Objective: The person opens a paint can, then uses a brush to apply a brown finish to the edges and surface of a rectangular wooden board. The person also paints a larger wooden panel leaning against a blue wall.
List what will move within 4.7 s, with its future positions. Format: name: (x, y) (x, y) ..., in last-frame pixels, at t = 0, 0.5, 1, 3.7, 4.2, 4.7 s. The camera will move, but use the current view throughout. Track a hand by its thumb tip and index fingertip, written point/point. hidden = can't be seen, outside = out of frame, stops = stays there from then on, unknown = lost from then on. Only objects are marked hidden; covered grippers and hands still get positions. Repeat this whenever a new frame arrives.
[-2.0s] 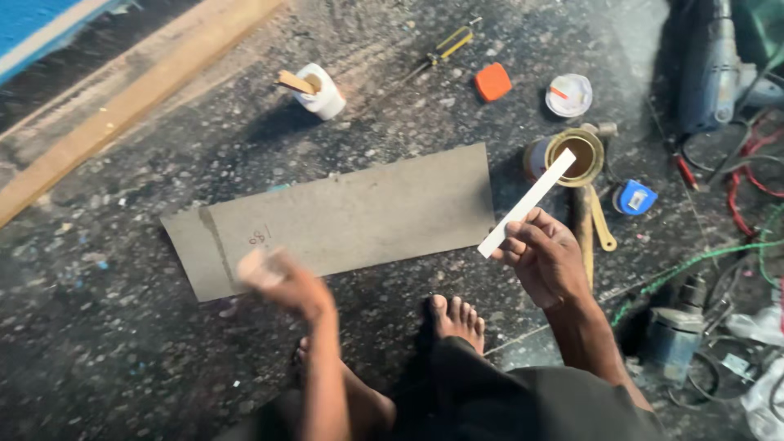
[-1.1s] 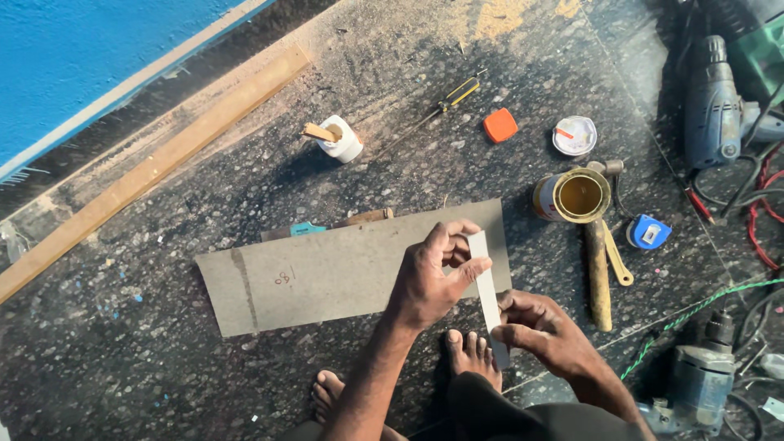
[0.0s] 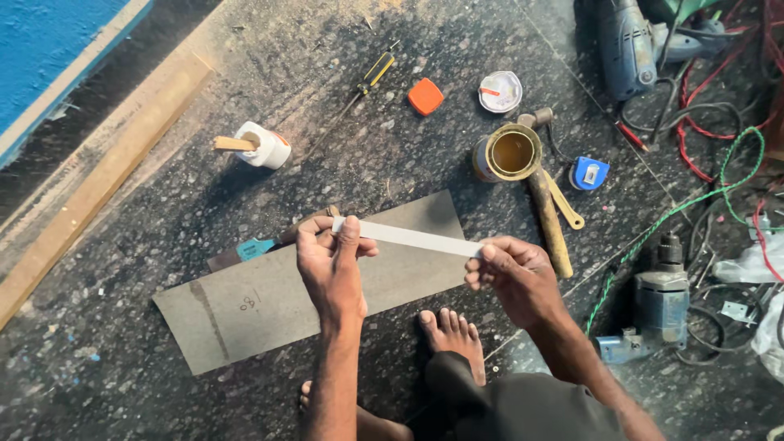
thin white laminate strip: (413, 239) (418, 250) (370, 285) hidden hidden (412, 244)
left hand: (350, 221)/(339, 221) (383, 234)/(373, 220) (367, 239)/(368, 237) unknown
right hand: (498, 251)/(483, 248) (469, 247)/(466, 215) (458, 272)/(455, 268) (411, 332)/(425, 306) (449, 306)/(482, 300) (652, 266)/(654, 260)

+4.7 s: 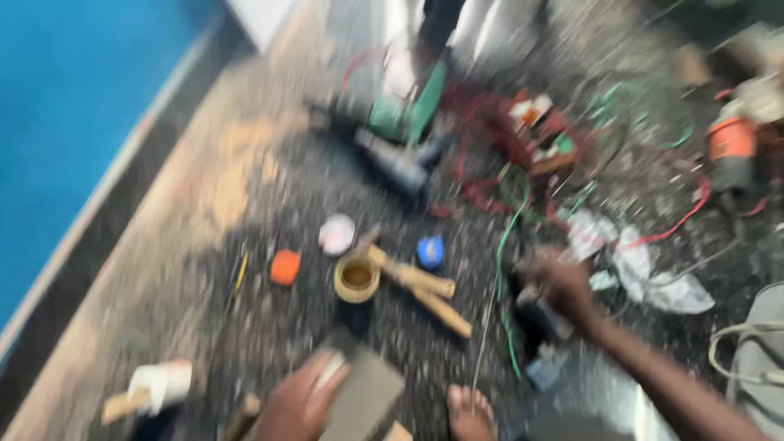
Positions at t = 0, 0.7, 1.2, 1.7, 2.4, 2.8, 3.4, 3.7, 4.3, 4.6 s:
thin white laminate strip: (330, 372) (417, 224) (416, 219) (414, 213) hidden hidden outside outside stops
long wooden batten: (398, 432) (398, 432) (398, 432) (398, 432) (398, 432) (398, 432) outside outside stops
flat metal file: hidden hidden hidden hidden (383, 205) (332, 344) (384, 385) (406, 403) outside outside
left hand: (362, 359)/(357, 361) (381, 178)/(377, 178) (383, 168)/(377, 168) (383, 178)/(379, 172) (365, 291)/(365, 285) (266, 430)/(267, 414) outside outside outside outside

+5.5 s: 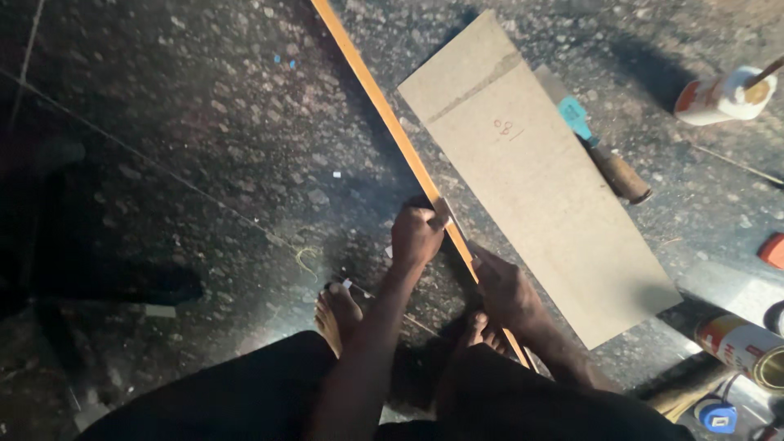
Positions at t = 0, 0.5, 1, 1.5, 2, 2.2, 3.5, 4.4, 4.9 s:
thin white laminate strip: (446, 222) (444, 215) (447, 215) (450, 215) (453, 216) (510, 235) (622, 253) (729, 366) outside
grey rectangular laminate board: (537, 181) (537, 181) (537, 181) (537, 181) (537, 181) (537, 181) (537, 181) (536, 109) (619, 90)
long wooden batten: (410, 159) (410, 159) (410, 159) (410, 159) (410, 159) (410, 159) (260, 28) (263, 19) hidden
flat metal file: (478, 263) (473, 245) (473, 248) (473, 249) (565, 303) outside stops
left hand: (450, 214)/(439, 221) (449, 211)/(444, 216) (449, 208)/(437, 216) (451, 204)/(437, 214) (452, 220)/(452, 222) (506, 243)/(513, 226) (325, 161)/(332, 157) (487, 108)/(511, 103) (529, 40)/(546, 21)
right hand: (479, 265)/(476, 248) (477, 258)/(471, 240) (472, 252)/(466, 231) (469, 258)/(460, 232) (544, 325)/(561, 300) (557, 361)/(571, 330) (600, 283)/(634, 265) outside outside

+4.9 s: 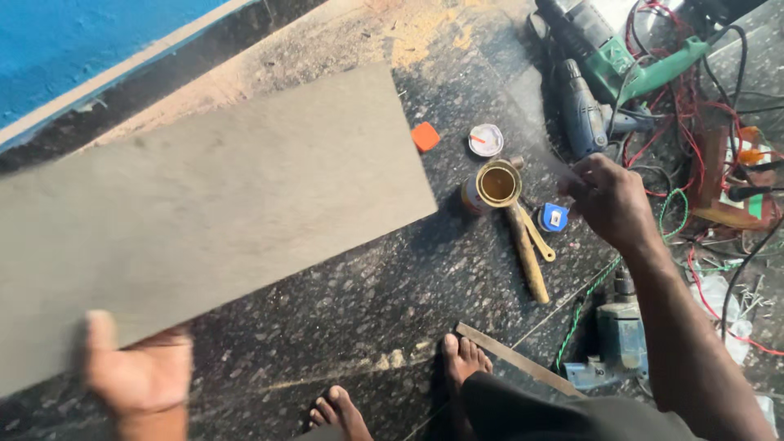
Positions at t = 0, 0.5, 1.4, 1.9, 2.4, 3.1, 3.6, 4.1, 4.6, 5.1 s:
thin white laminate strip: (557, 168) (517, 176) (573, 180) (648, 249) (566, 229) (551, 227) (548, 214) (547, 224) (559, 243) (552, 265)
grey rectangular laminate board: (202, 220) (255, 72) (254, 178) (369, 282) (365, 290) stops
left hand: (87, 314)/(97, 278) (22, 158)/(47, 94) (175, 242)/(184, 200) (335, 306)/(346, 288) (372, 310)/(370, 297) stops
right hand: (565, 185)/(569, 174) (533, 172)/(528, 170) (604, 180)/(603, 177) (670, 253)/(676, 239) (578, 239)/(575, 229) (562, 233)/(556, 225) (562, 229)/(555, 219) (562, 235)/(555, 229) (576, 263)/(571, 252) (567, 288)/(560, 276)

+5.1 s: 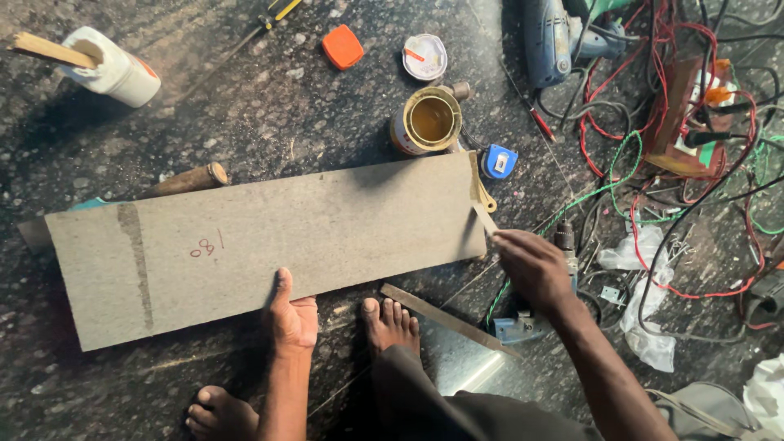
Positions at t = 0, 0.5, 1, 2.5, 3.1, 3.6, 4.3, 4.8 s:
thin white laminate strip: (488, 222) (491, 172) (497, 221) (496, 257) (484, 228) (493, 111) (513, 105) (482, 157)
right hand: (501, 247)/(495, 234) (492, 182)/(486, 166) (501, 227)/(492, 216) (508, 267)/(493, 249) (499, 260)/(489, 241) (504, 122)/(496, 113) (539, 100)/(539, 95) (498, 171)/(493, 159)

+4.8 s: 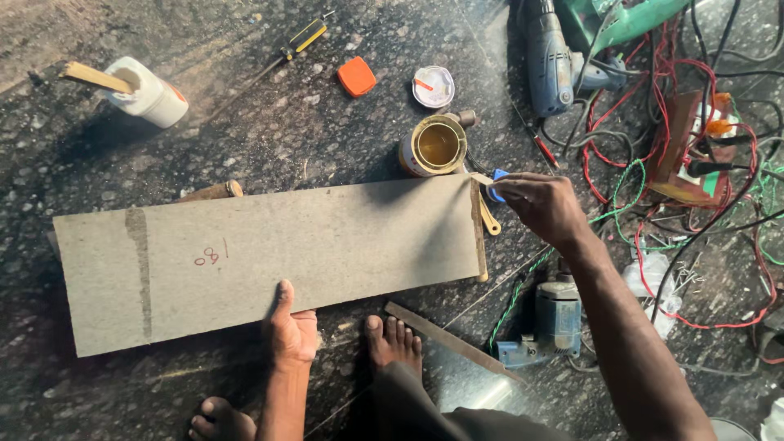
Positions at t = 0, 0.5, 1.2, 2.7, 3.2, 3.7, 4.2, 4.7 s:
thin white laminate strip: (488, 181) (492, 177) (489, 179) (482, 271) (486, 249) (487, 271) (717, 229) (449, 144)
grey rectangular laminate board: (274, 263) (274, 264) (273, 266) (265, 266) (260, 266) (257, 266) (367, 254) (138, 163)
left hand: (285, 283)/(285, 271) (286, 285)/(281, 273) (285, 284)/(280, 271) (280, 291)/(276, 275) (278, 292)/(275, 276) (276, 290)/(272, 274) (323, 290)/(333, 272) (117, 249)/(128, 200)
right hand: (503, 195)/(498, 183) (510, 187)/(501, 177) (505, 187)/(499, 178) (510, 300)/(487, 286) (515, 275)/(493, 263) (507, 291)/(491, 284) (726, 285)/(728, 268) (463, 148)/(457, 143)

